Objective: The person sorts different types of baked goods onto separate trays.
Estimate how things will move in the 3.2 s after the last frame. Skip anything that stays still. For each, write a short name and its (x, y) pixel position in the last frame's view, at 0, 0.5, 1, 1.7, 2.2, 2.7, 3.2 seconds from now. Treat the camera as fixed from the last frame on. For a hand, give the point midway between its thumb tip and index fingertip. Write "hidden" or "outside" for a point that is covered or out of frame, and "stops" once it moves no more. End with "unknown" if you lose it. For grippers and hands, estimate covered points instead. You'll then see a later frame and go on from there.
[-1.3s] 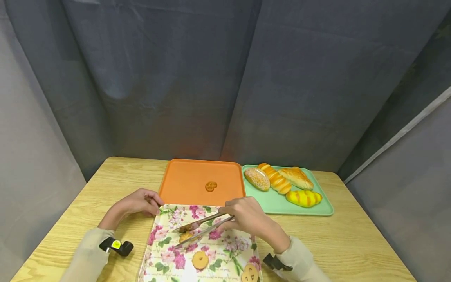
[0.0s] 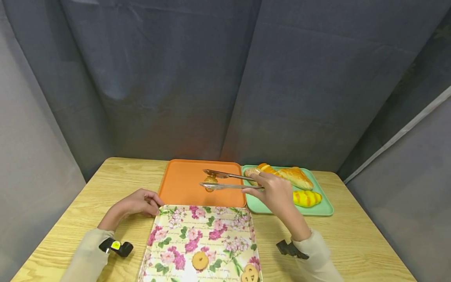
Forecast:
metal tongs: (233, 181) (244, 174) (249, 176) (250, 179) (250, 179) (248, 178) (229, 196)
flower-shaped swirl cookie: (210, 181) (226, 173) (232, 176) (234, 180) stops
right hand: (251, 184) (262, 180) (265, 182) (265, 183) (265, 183) (263, 185) (248, 197)

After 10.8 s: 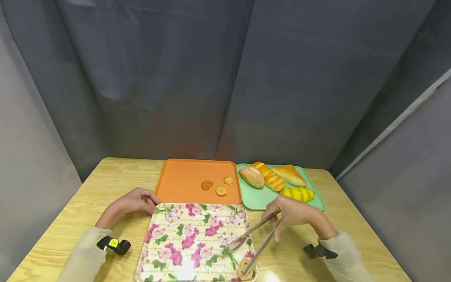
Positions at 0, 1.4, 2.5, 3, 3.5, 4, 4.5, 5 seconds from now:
metal tongs: (255, 239) (246, 231) (236, 221) (233, 217) (231, 206) (226, 186) (228, 171) (230, 165)
pale pretzel-shaped cookie: (245, 269) (231, 252) (217, 233) (214, 229) (210, 216) (204, 191) (206, 172) (212, 163)
right hand: (273, 229) (263, 219) (254, 214) (252, 211) (249, 203) (246, 187) (244, 175) (245, 170)

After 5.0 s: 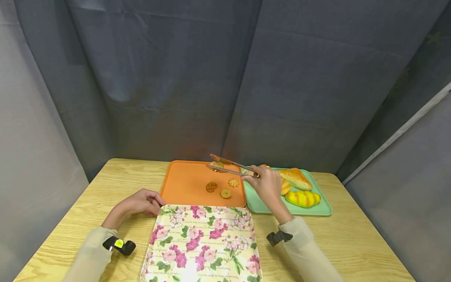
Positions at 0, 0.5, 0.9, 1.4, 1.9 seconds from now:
pale pretzel-shaped cookie: (217, 165) (222, 166) (223, 172) (224, 175) (225, 176)

